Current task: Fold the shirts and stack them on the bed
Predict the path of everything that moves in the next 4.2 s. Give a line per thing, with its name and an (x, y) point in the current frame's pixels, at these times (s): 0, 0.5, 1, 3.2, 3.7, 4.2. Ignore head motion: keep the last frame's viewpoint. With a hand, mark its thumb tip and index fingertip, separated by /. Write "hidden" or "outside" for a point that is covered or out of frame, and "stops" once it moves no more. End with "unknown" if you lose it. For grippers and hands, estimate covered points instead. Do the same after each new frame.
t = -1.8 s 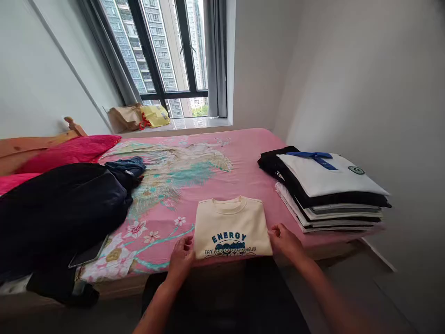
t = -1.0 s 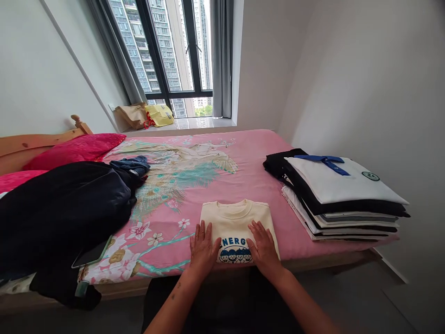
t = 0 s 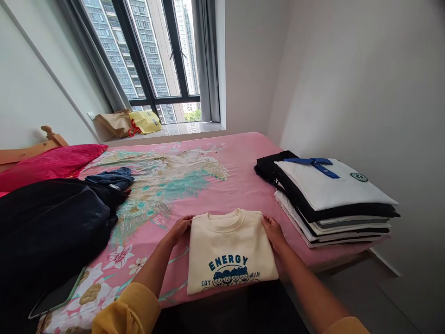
left hand: (196, 224)/(199, 219) (201, 212)/(199, 213) (195, 220)/(191, 224) (194, 217)/(195, 225) (198, 211)/(201, 219) (195, 220)/(191, 223)

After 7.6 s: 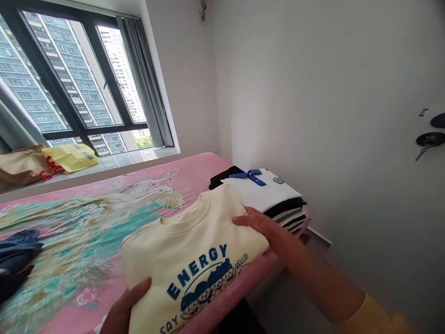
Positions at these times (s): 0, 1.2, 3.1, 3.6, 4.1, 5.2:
cream ENERGY sweatshirt: (195, 258) (261, 184) (256, 189) (262, 188) (258, 187) (258, 187)
left hand: (167, 268)/(173, 256) (252, 187)/(245, 185) unknown
right hand: (234, 220)/(227, 215) (288, 174)/(288, 175) (272, 180)/(276, 176) (242, 201)/(241, 182) (243, 191)/(245, 189) (261, 177)/(261, 179)

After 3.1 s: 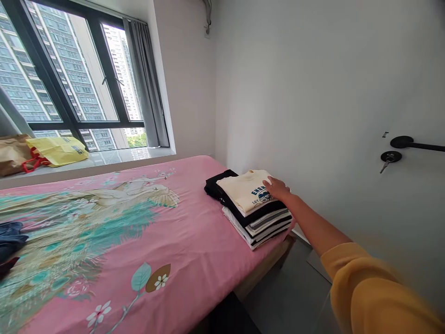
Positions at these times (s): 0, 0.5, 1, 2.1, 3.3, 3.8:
right hand: (264, 183)/(267, 180) (237, 200)/(236, 183) (237, 191)/(240, 190) (254, 180)/(254, 181) (246, 200)/(241, 192) (247, 202)/(242, 197)

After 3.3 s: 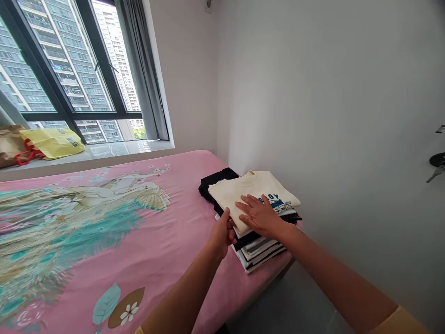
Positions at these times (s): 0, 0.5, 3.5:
left hand: (230, 207)/(236, 215) (217, 191)/(211, 186) outside
right hand: (240, 214)/(236, 203) (240, 220)/(236, 210) outside/(124, 325)

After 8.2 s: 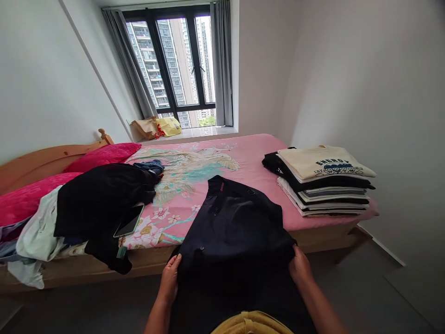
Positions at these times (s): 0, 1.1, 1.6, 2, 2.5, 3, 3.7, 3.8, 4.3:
dark navy shirt: (235, 232) (241, 238) (240, 243) (242, 245) (241, 244) (246, 246) (244, 245) (245, 243) (242, 239)
left hand: (185, 255)/(183, 254) (200, 259)/(201, 251) (199, 265)/(200, 258) (197, 276)/(191, 262) (200, 268)/(197, 259) (213, 293)/(210, 270) (210, 296)/(212, 287) (207, 291)/(210, 283) (199, 289)/(203, 284)
right hand: (290, 242)/(285, 240) (272, 253)/(265, 260) (250, 262)/(245, 261) (283, 266)/(283, 252) (277, 266)/(282, 243) (277, 267)/(284, 241) (283, 271)/(275, 271) (283, 270)/(275, 269) (291, 270)/(282, 266)

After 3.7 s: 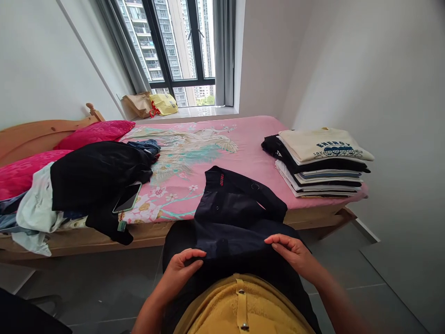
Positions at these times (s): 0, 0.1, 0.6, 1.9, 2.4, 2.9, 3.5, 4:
dark navy shirt: (238, 221) (238, 219) (236, 215) (234, 226) (230, 226) (231, 227) (230, 237) (230, 200)
left hand: (204, 263)/(206, 256) (202, 260)/(204, 253) (194, 257)/(197, 253) (207, 220)/(205, 221) (205, 216)/(203, 218) (206, 217)/(205, 218) (194, 215)/(198, 207) (189, 182)/(189, 182)
right hand: (272, 243)/(265, 243) (273, 242)/(265, 241) (280, 241)/(272, 238) (252, 220)/(251, 220) (251, 214)/(250, 215) (251, 213)/(251, 213) (257, 212)/(252, 208) (258, 164)/(252, 164)

